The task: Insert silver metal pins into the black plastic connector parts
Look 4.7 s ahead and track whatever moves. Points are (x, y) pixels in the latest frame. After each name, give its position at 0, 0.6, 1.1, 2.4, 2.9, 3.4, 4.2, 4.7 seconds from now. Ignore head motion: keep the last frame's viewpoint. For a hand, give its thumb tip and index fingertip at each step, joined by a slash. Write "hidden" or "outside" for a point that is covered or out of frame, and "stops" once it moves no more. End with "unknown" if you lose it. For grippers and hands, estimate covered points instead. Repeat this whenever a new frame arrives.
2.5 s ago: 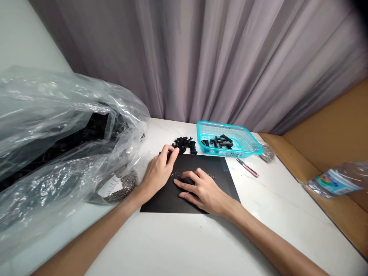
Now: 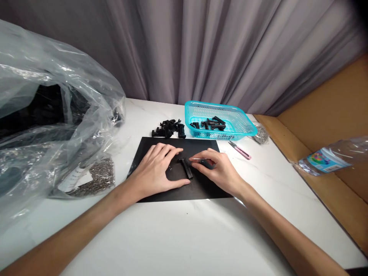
thin silver metal pin tool: (198, 159) (198, 161) (196, 170) (196, 175) (194, 168) (208, 167) stops
left hand: (189, 179)/(184, 154) (184, 175)/(185, 152) (181, 173)/(189, 150) (184, 177)/(196, 160) (185, 181)/(195, 160) (184, 185)/(188, 162) (184, 182)/(186, 159) (185, 182)/(185, 160)
right hand: (194, 163)/(190, 162) (193, 164)/(192, 166) (190, 175)/(188, 177) (186, 187)/(191, 184) (189, 187)/(195, 184) (197, 174)/(195, 183) (195, 174)/(193, 175) (194, 175)/(192, 178)

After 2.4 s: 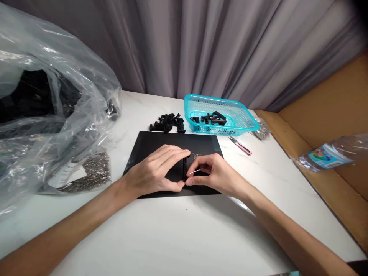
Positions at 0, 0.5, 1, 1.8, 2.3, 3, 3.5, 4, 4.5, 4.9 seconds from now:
thin silver metal pin tool: (195, 171) (194, 163) (209, 162) (207, 162) (206, 163) (204, 166) (218, 139) hidden hidden hidden
left hand: (183, 173)/(196, 155) (184, 177)/(195, 155) (183, 181)/(187, 158) (183, 178)/(185, 155) (184, 177)/(184, 156) (183, 176)/(184, 154) (183, 177)/(184, 154) (185, 175)/(185, 152) stops
right hand: (185, 183)/(190, 180) (188, 183)/(194, 180) (196, 170)/(195, 179) (195, 170)/(193, 171) (194, 171)/(192, 174) (189, 173)/(186, 177) (215, 143)/(211, 151) (205, 157)/(202, 155) (199, 171)/(192, 163) (203, 154)/(204, 156)

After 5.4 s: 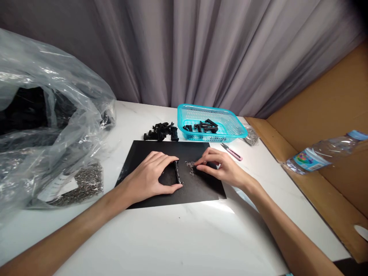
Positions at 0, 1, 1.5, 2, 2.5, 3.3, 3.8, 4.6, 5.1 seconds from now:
black plastic connector: (177, 172) (178, 174) (182, 181) stops
left hand: (179, 184)/(179, 161) (180, 186)/(179, 162) (182, 196)/(184, 169) (182, 195)/(184, 169) (184, 197)/(185, 170) (186, 197)/(181, 171) stops
right hand: (198, 167)/(194, 166) (198, 167)/(196, 168) (196, 168)/(189, 170) (195, 169)/(190, 169) (193, 166)/(188, 167) (183, 169)/(182, 169) (183, 168)/(181, 171) (186, 173)/(181, 176) (185, 167)/(185, 165)

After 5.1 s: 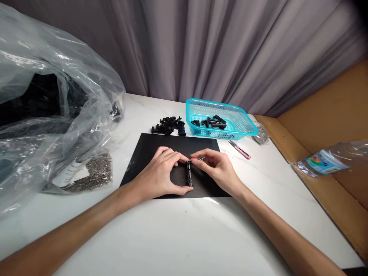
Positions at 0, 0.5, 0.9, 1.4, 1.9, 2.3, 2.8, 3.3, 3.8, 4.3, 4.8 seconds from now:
black plastic connector: (189, 174) (189, 174) (190, 174) (190, 175) (189, 173) (189, 173) (189, 174) (189, 173) (186, 168) (216, 127) (216, 120)
thin silver metal pin tool: hidden hidden (200, 157) (200, 155) (215, 147) (214, 151) (209, 155) (210, 153) hidden hidden hidden
left hand: (190, 189)/(187, 165) (190, 189)/(189, 166) (191, 190)/(189, 167) (191, 189)/(187, 168) (189, 188)/(188, 165) (189, 188)/(187, 164) (190, 188)/(188, 165) (189, 188)/(188, 165) (180, 184)/(185, 163) (159, 146)/(165, 136) (154, 141)/(157, 124)
right hand: (193, 161)/(192, 159) (192, 162)/(193, 158) (190, 163)/(193, 159) (189, 160)/(191, 161) (211, 145)/(205, 159) (207, 151)/(199, 156) (200, 158)/(193, 161) (204, 152)/(197, 159) (182, 176)/(190, 177) (218, 132)/(216, 130) (222, 130)/(217, 122)

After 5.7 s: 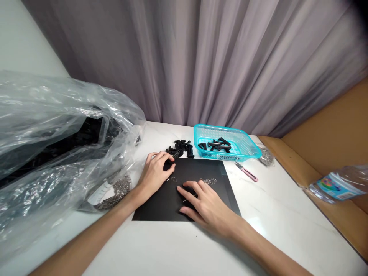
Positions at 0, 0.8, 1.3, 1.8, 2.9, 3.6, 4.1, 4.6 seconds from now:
black plastic connector: (171, 159) (175, 160) (178, 162) (187, 176) (196, 181) (192, 185) (194, 181) (197, 183)
thin silver metal pin tool: (186, 202) (195, 196) (200, 191) (204, 188) (211, 182) (209, 182) (209, 190) (209, 185)
left hand: (172, 163)/(173, 163) (173, 162)/(175, 159) (183, 164)/(180, 161) (191, 168)/(197, 168) (200, 186)/(196, 184) (197, 192)/(193, 188) (198, 193)/(200, 176) (196, 192)/(203, 170)
right hand: (181, 210)/(178, 190) (199, 190)/(189, 189) (200, 187)/(194, 190) (204, 185)/(199, 183) (205, 183)/(203, 179) (204, 184)/(204, 185) (201, 189)/(199, 191) (202, 187)/(202, 188)

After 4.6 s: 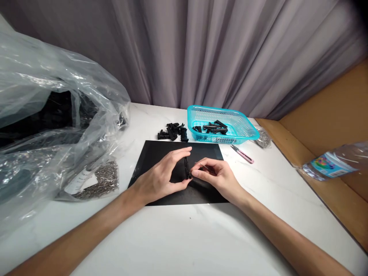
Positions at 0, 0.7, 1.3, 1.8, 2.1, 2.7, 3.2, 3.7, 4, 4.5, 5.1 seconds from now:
thin silver metal pin tool: (200, 169) (197, 177) (199, 178) (199, 180) (201, 180) (214, 154) (213, 162) (210, 164) (209, 166) (215, 162) (213, 180)
left hand: (186, 177)/(193, 153) (186, 178)/(190, 163) (190, 179)/(196, 165) (190, 180)/(196, 162) (190, 180)/(197, 161) (194, 186)/(186, 163) (192, 184)/(191, 154) (190, 181)/(190, 161) (189, 180)/(191, 160) (190, 182)/(190, 161) (191, 183)/(190, 160)
right hand: (193, 172)/(193, 173) (192, 180)/(191, 183) (193, 184)/(192, 184) (192, 183)/(194, 183) (193, 183)/(195, 185) (208, 158)/(212, 170) (204, 165)/(200, 173) (200, 169)/(198, 178) (199, 170)/(196, 180) (204, 165)/(198, 174) (212, 181)/(203, 178)

